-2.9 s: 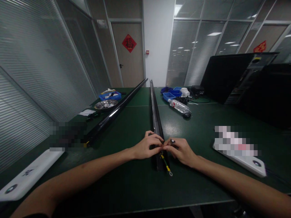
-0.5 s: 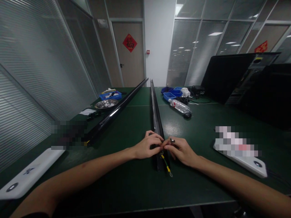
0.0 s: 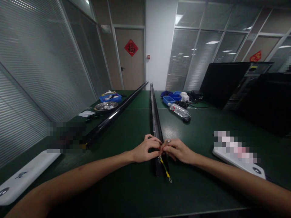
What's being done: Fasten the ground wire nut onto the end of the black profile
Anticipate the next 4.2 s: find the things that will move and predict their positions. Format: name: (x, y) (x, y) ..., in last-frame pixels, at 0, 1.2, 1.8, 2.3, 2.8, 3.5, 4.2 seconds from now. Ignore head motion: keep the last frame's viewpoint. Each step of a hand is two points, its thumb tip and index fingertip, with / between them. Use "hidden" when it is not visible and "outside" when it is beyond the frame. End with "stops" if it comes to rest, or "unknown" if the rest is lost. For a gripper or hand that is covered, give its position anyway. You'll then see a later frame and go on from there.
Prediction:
right hand: (164, 148)/(162, 153) (163, 144)/(162, 151) (164, 144)/(162, 150) (165, 144)/(163, 150) (163, 145)/(162, 151) (164, 143)/(164, 149) (165, 147)/(164, 152)

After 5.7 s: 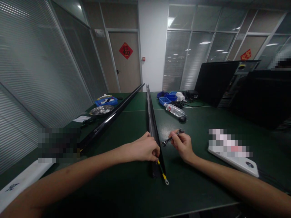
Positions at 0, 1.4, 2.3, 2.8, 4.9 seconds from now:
long black profile with ground wire: (152, 127) (152, 127) (153, 127) (157, 124) (169, 116)
small metal wrench: (172, 137) (172, 142) (165, 151) (169, 147) (169, 133)
left hand: (157, 161)/(157, 160) (154, 156)/(154, 153) (148, 186)/(149, 152) (163, 182)/(158, 138) (96, 142)/(94, 132)
right hand: (172, 133)/(170, 139) (170, 144)/(170, 153) (162, 157)/(170, 161) (168, 153)/(172, 157) (166, 123)/(167, 131)

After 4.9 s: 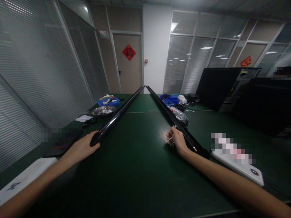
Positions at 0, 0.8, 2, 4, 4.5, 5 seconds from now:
long black profile with ground wire: (173, 119) (175, 118) (167, 112) (169, 114) stops
long black profile with ground wire: (116, 116) (130, 118) (130, 119) (138, 130) stops
small metal wrench: (173, 136) (191, 130) (181, 123) (164, 148) (163, 148) (150, 149)
left hand: (99, 143)/(97, 132) (124, 153)/(123, 144) (121, 158)/(125, 157) unknown
right hand: (171, 126)/(171, 134) (187, 136)/(193, 141) (178, 129)/(183, 127) (165, 137)/(162, 148) (164, 137)/(161, 148) (153, 144)/(150, 149)

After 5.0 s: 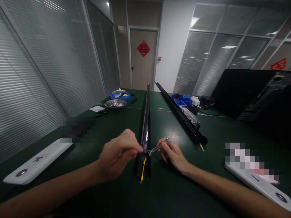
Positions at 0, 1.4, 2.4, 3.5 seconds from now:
left hand: (140, 142)/(144, 138) (147, 156)/(147, 157) stops
right hand: (161, 143)/(158, 146) (151, 147)/(149, 153) (152, 147)/(149, 153) (152, 149)/(149, 156)

